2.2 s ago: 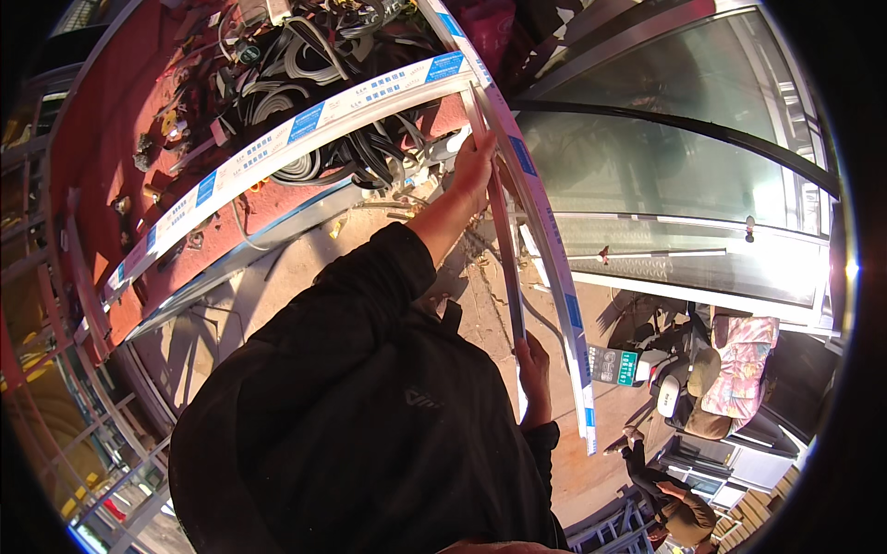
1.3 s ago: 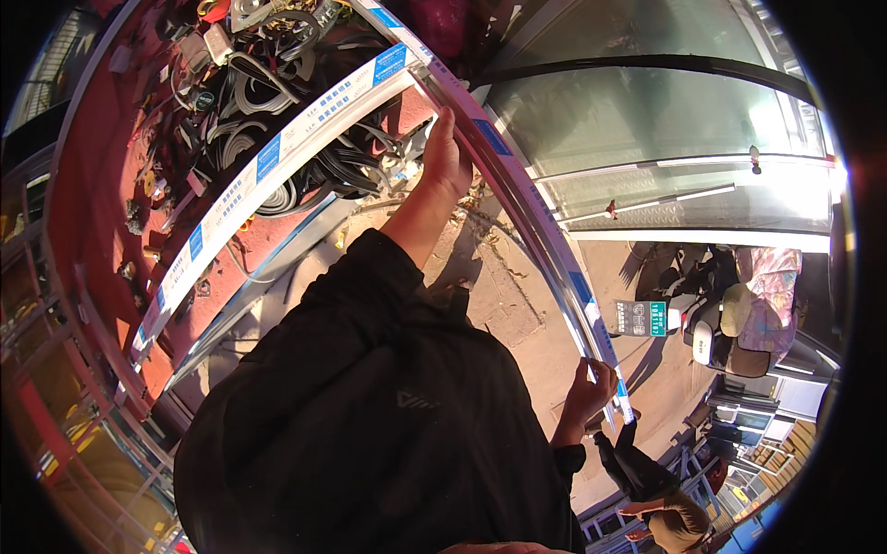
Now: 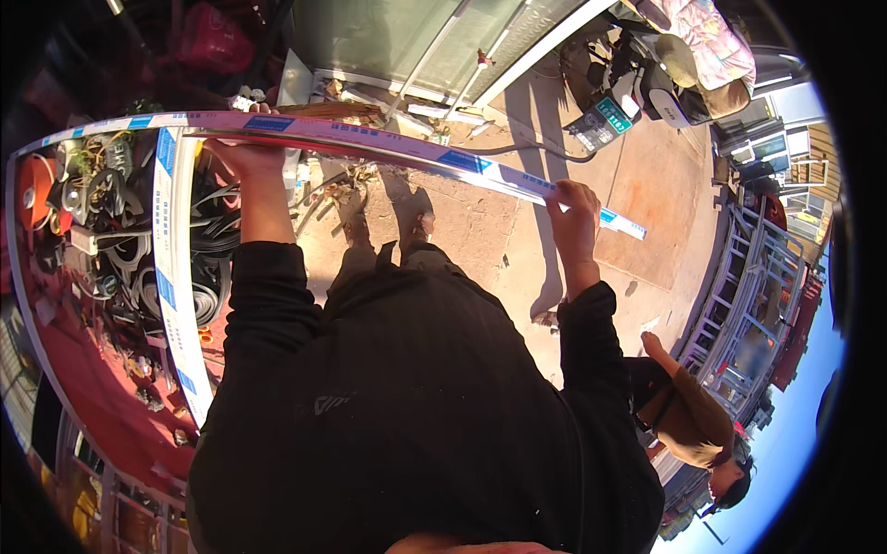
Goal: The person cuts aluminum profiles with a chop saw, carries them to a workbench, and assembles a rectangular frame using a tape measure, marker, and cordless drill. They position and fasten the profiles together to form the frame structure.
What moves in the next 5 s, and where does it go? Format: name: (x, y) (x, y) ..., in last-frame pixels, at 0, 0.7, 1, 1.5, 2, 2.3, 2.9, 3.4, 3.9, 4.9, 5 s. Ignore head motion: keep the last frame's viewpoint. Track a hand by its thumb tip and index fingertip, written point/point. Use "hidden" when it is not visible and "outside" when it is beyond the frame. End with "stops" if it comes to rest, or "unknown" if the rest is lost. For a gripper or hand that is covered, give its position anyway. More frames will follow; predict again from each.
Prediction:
aluminum insert strip: (409, 162) (362, 160) (362, 160) (374, 165) (380, 172) (372, 166) (378, 149) (365, 151) (398, 161) (502, 180) (444, 176)
left hand: (205, 136)/(242, 103) (223, 128)/(248, 106) (223, 126)/(246, 103) (224, 122)/(243, 104) (225, 121)/(244, 108) (226, 122)/(247, 104) (218, 127)/(248, 105) (216, 119)/(241, 108) (205, 124)/(237, 107) (195, 115)/(225, 109) (194, 118)/(224, 111)
right hand: (553, 198)/(560, 187) (560, 203)/(532, 190) (540, 212)/(527, 199) (537, 211)/(529, 194) (556, 214)/(539, 196) (546, 212)/(537, 197) (545, 201)/(543, 187) (457, 176)/(468, 135) (512, 184)/(523, 170) (635, 225)/(646, 222) (647, 270)/(633, 252)

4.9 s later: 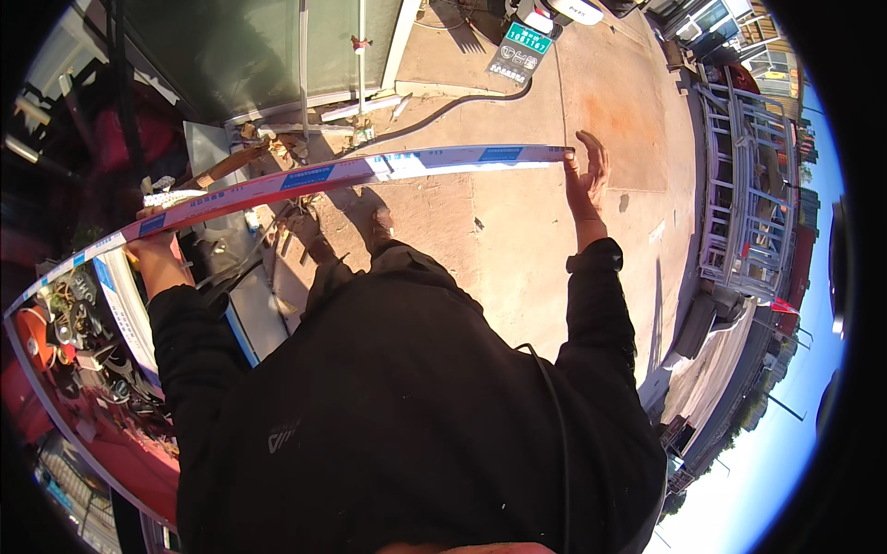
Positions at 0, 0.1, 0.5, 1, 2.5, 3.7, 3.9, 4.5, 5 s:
aluminum insert strip: (353, 177) (356, 177) (329, 185) (313, 186) (160, 251) (160, 251) (160, 251) (160, 251) (348, 170)
wooden-handled claw hammer: hidden hidden hidden hidden (217, 470) (227, 452) (194, 500) (125, 489) (567, 277)
left hand: (123, 226)/(142, 210) (122, 230)/(141, 213) (167, 210)/(185, 196) (167, 230)/(189, 192) (121, 389)/(126, 400) (210, 458)/(218, 459) (179, 485)/(177, 488) (182, 519)/(181, 529) (375, 182)/(372, 133)
right hand: (564, 148)/(578, 139) (608, 189)/(587, 174) (530, 135)/(524, 145) (541, 129)/(533, 135) (259, 280)/(268, 288) (248, 310)/(259, 312) (244, 316)/(254, 317) (94, 398)/(100, 421) (584, 245)/(581, 247)

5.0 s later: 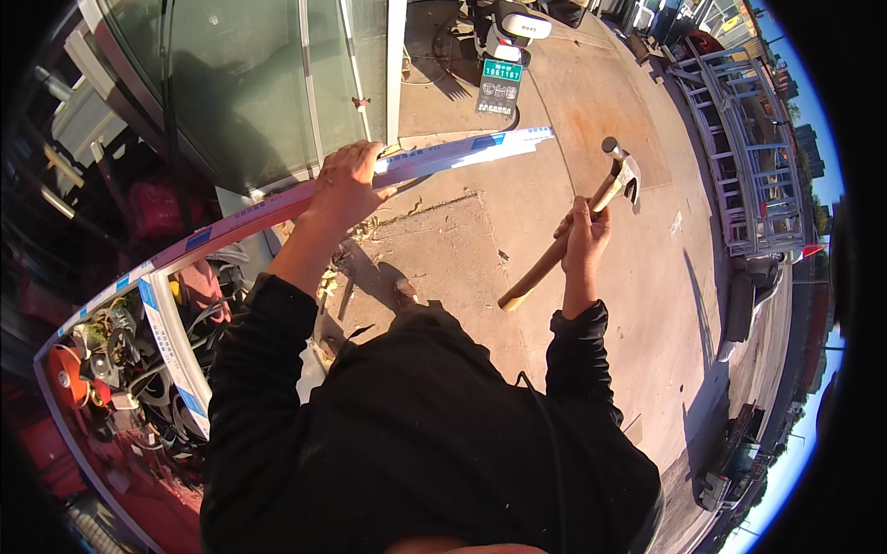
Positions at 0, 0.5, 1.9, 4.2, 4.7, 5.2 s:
aluminum insert strip: (367, 180) (396, 176) (262, 443) hidden hidden hidden
wooden-handled claw hammer: (575, 230) (569, 204) (287, 534) (301, 550) stops
short aluminum profile: outside outside outside outside (304, 549) (321, 550)
left hand: (390, 182)/(380, 141) (395, 178)/(377, 166) (478, 493)/(479, 493) outside outside outside
right hand: (580, 198)/(579, 202) (555, 190)/(555, 185) (293, 518)/(294, 513) outside outside outside

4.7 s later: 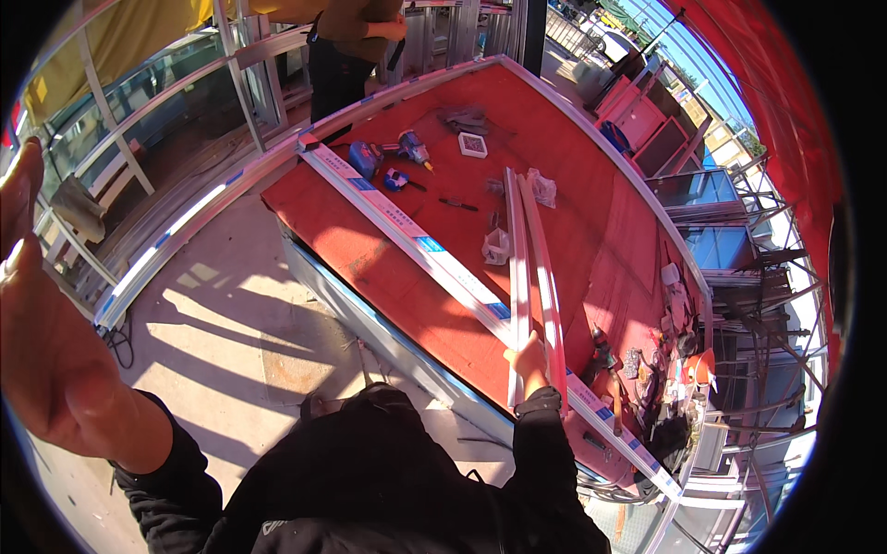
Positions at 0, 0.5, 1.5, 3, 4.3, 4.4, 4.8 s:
short aluminum profile: (520, 277) (507, 276) (578, 297) stops
short aluminum profile: (546, 277) (546, 277) (588, 335) (591, 328) stops
left hand: (95, 355)/(58, 263) (325, 309)/(323, 297) (346, 264)/(347, 256) (411, 238)/(409, 239) stops
right hand: (507, 351)/(534, 333) (507, 357)/(518, 337) (574, 414)/(586, 404) (557, 260)/(561, 254) (537, 208)/(540, 210) (540, 204)/(541, 207) (556, 203)/(553, 203)

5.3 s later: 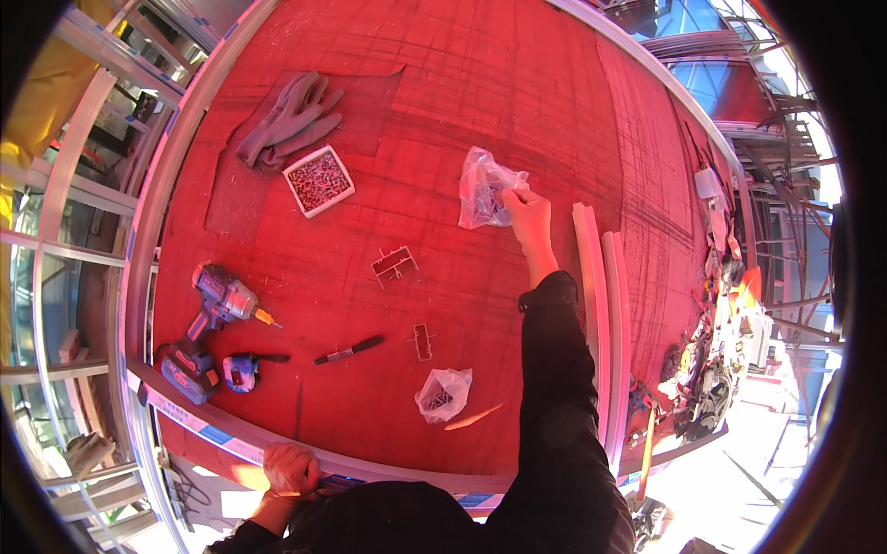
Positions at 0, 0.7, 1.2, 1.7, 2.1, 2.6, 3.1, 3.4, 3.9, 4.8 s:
long aluminum profile with blue-labeled film: hidden hidden hidden hidden hidden hidden hidden (783, 185) (783, 185) (474, 143)
handful of screws: hidden hidden hidden (523, 368) (478, 518) (541, 473) hidden hidden hidden hidden
left hand: (313, 459)/(312, 459) (313, 458)/(311, 459) (313, 459)/(312, 460) (307, 449)/(307, 449) (301, 426)/(295, 423) (242, 452)/(240, 443) (229, 451)/(223, 439) (235, 448)/(230, 437) (234, 426)/(245, 434) (354, 299)/(365, 270)
right hand: (509, 196)/(506, 197) (521, 197)/(511, 199) (498, 194)/(498, 193) (537, 356)/(525, 365) (485, 509)/(476, 516) (535, 474)/(542, 464) (513, 470)/(520, 468) (509, 464)/(518, 461) (484, 498)/(486, 504) (539, 423)/(550, 414)

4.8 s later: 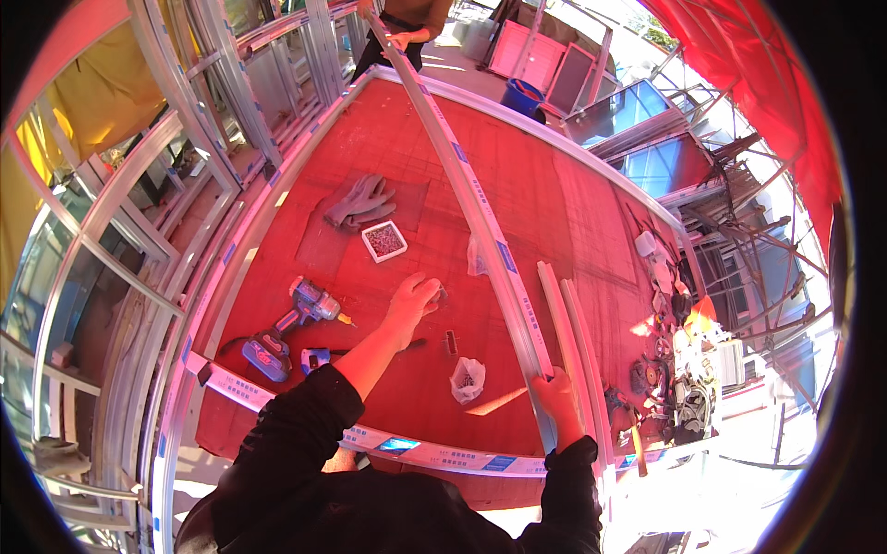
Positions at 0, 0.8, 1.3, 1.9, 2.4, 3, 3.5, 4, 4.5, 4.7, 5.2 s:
long aluminum profile with blue-labeled film: (478, 222) (493, 441) outside outside outside outside outside outside stops
left hand: (433, 280)/(428, 277) (446, 314)/(463, 327) outside/(514, 546) outside outside outside outside outside outside outside outside
right hand: (538, 376)/(544, 377) outside outside outside outside outside outside outside outside outside outside

